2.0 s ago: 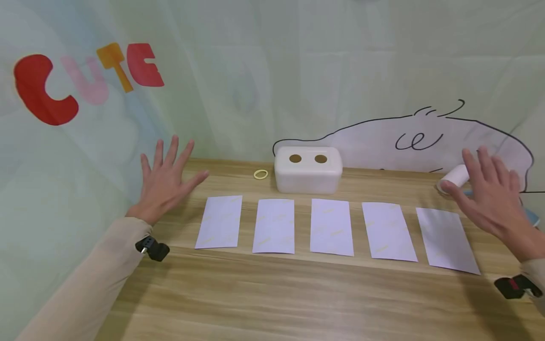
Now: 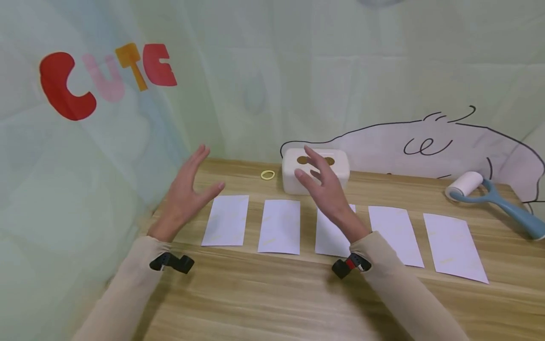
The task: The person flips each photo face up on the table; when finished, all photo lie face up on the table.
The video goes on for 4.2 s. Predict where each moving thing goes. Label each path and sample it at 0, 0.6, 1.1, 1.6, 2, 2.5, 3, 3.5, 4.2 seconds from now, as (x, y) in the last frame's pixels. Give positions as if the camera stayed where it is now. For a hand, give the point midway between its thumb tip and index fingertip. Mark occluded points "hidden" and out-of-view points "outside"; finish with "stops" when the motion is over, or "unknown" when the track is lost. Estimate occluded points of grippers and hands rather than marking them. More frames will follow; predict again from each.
left hand: (207, 166) (211, 186) (215, 204) (215, 223) (217, 230) (218, 230) (219, 229) (217, 225) (218, 225)
right hand: (291, 159) (259, 174) (245, 184) (235, 204) (231, 212) (232, 212) (232, 212) (239, 214) (232, 213)

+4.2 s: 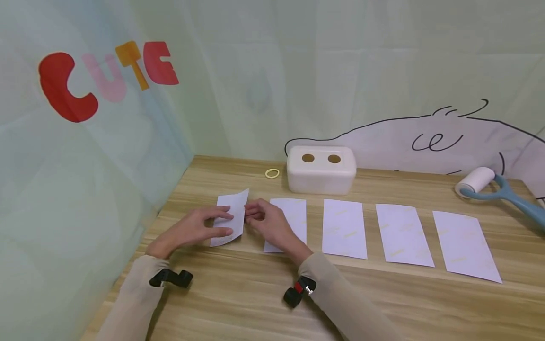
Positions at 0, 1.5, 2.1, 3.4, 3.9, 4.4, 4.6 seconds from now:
left hand: (223, 225) (224, 208) (211, 196) (203, 204) (205, 209) (205, 214) (206, 215)
right hand: (237, 213) (223, 213) (224, 213) (234, 214) (233, 219) stops

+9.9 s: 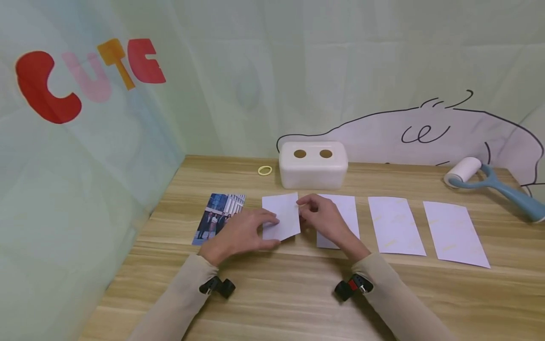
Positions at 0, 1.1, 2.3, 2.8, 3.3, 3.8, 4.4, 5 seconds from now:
family portrait photo: (282, 216) (276, 218) (272, 219) (271, 211) (274, 205) (277, 203) (276, 206) (276, 212)
left hand: (269, 232) (273, 218) (264, 204) (257, 202) (249, 197) (248, 194) (247, 198) (249, 204)
right hand: (288, 206) (279, 207) (265, 211) (266, 209) (279, 203) (282, 201) (282, 204) (283, 209)

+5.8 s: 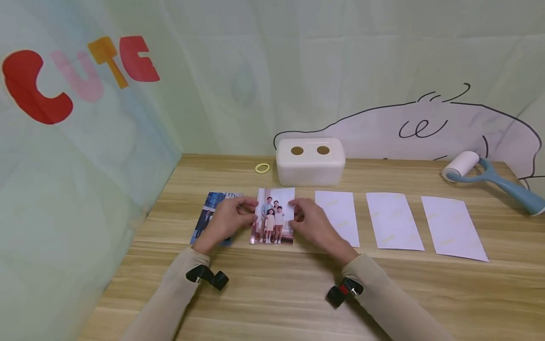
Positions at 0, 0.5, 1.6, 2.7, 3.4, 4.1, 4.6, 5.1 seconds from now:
left hand: (248, 210) (247, 213) (266, 209) (318, 221) (323, 231) stops
right hand: (280, 213) (279, 215) (288, 205) (336, 200) (339, 208) stops

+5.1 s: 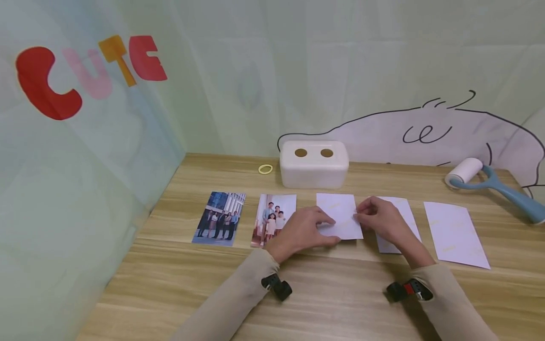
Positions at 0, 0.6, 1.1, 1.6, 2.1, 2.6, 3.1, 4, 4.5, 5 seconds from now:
pink sunset silhouette photo: (339, 217) (337, 216) (332, 214) (328, 215) (328, 209) (334, 202) (335, 201) (335, 205) (334, 210) (334, 218)
left hand: (326, 231) (325, 221) (323, 211) (319, 207) (314, 202) (310, 200) (308, 200) (304, 199) (304, 203) (305, 211)
right hand: (345, 213) (341, 205) (329, 207) (320, 212) (320, 209) (333, 202) (337, 200) (339, 202) (339, 205) (338, 213)

